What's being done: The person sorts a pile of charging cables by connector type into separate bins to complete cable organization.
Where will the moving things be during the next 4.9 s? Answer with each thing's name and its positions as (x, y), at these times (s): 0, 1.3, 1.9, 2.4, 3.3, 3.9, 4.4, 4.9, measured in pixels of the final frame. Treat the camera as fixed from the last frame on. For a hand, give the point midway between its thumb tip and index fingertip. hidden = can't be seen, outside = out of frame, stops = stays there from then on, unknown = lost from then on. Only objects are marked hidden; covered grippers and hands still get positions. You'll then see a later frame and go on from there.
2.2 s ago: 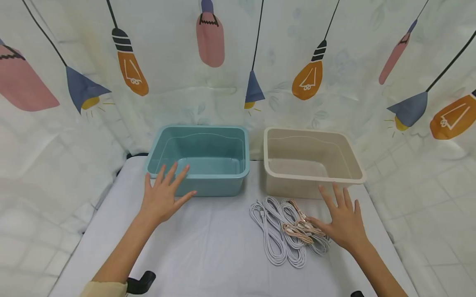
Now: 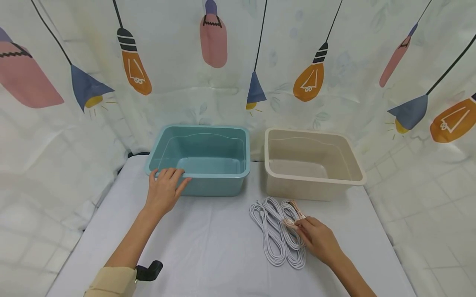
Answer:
coiled pink charging cable: (295, 227) (288, 199) (281, 183) (274, 170) (261, 154) (252, 146) (244, 141) (236, 138)
right hand: (291, 230) (285, 204) (278, 187) (272, 175) (257, 157) (248, 150) (240, 145) (232, 142)

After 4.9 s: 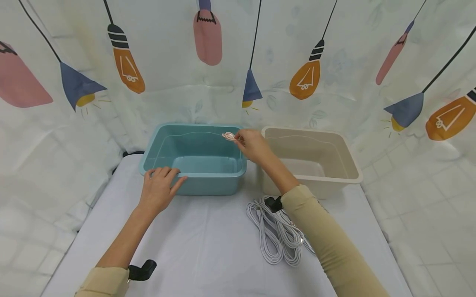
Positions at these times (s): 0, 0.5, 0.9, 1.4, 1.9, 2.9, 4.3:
coiled pink charging cable: (231, 137) (223, 133) (222, 132) (224, 167) stops
right hand: (227, 141) (218, 136) (216, 136) (222, 143) (234, 149) (254, 172) (289, 210)

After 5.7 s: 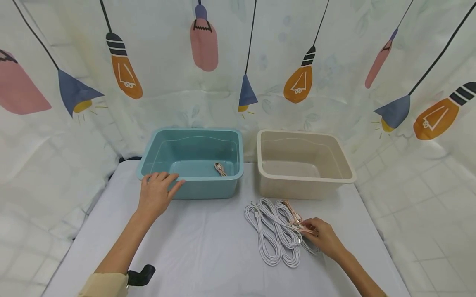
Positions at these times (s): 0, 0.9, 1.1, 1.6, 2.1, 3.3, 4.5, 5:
coiled pink charging cable: (305, 229) (302, 217) (298, 212) (286, 200) (273, 189) (247, 161) (230, 146) (223, 139)
right hand: (296, 232) (295, 219) (292, 214) (281, 204) (267, 192) (240, 163) (223, 148) (217, 142)

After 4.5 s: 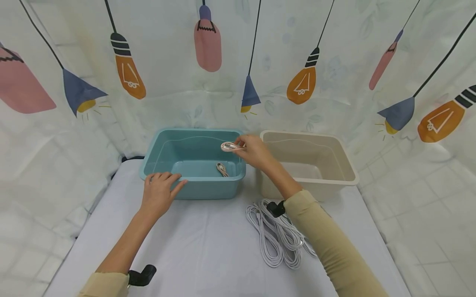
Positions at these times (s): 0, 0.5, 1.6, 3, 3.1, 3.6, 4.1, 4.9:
coiled pink charging cable: (234, 147) (227, 140) (210, 169) stops
right hand: (226, 149) (220, 142) (220, 135) (246, 157) (248, 159) (259, 170) (267, 186) (278, 204)

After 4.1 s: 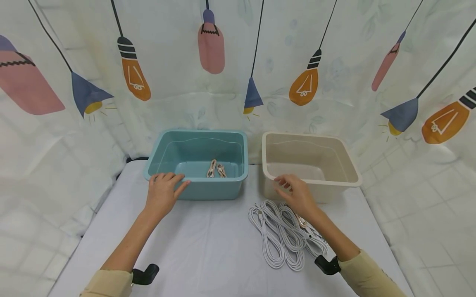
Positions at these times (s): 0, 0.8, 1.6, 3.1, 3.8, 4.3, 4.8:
coiled pink charging cable: (300, 219) (300, 219) (297, 214) (294, 209) (288, 203) (282, 193) (274, 180)
right hand: (269, 186) (281, 205) (290, 215) (286, 211) (282, 205) (276, 195) (268, 181)

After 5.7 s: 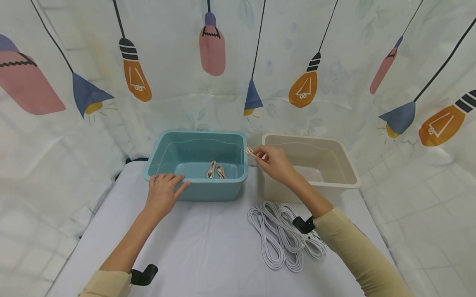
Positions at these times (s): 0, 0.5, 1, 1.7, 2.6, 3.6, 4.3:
coiled pink charging cable: (255, 156) (243, 146) (239, 140) (234, 138) (235, 170) stops
left hand: (178, 183) (177, 183) (177, 184) (177, 183) (179, 181) (198, 171) (221, 169)
right hand: (247, 157) (236, 147) (230, 142) (225, 138) (232, 139) (257, 163) (273, 187)

